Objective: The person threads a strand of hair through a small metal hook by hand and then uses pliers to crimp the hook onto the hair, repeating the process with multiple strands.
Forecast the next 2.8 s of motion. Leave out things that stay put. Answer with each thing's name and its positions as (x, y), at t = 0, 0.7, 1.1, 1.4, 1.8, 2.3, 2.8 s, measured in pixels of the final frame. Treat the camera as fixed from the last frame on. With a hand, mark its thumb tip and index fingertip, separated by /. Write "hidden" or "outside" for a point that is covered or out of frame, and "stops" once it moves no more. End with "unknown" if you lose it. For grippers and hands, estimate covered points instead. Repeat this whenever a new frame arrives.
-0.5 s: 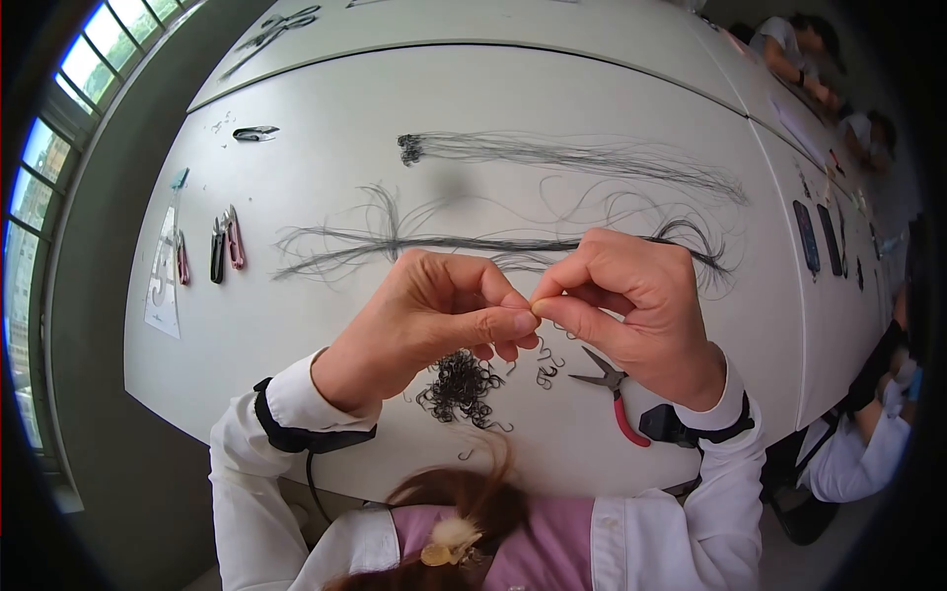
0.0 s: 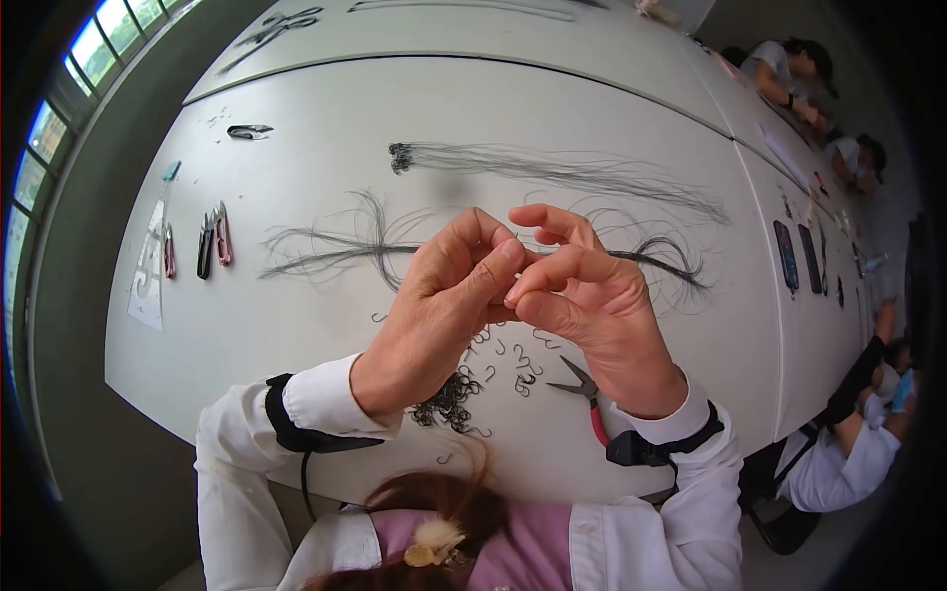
small metal hook: (516, 276) (544, 270) (548, 288) (550, 300) (552, 299) (553, 296) (549, 278)
thin dark strand: (525, 266) (548, 270) (574, 286) (558, 300) (561, 297) (559, 297) (557, 282)
left hand: (505, 228)/(514, 250) (535, 275)/(530, 288) (541, 295)/(532, 305) (552, 319)/(540, 330) (550, 305)/(545, 315) (543, 283)/(535, 310) (534, 260)/(539, 291)
right hand: (520, 314)/(516, 299) (559, 263)/(550, 255) (597, 275)/(575, 203) (571, 320)/(563, 286) (586, 294)/(578, 287) (576, 288)/(576, 291) (578, 276)/(583, 281)

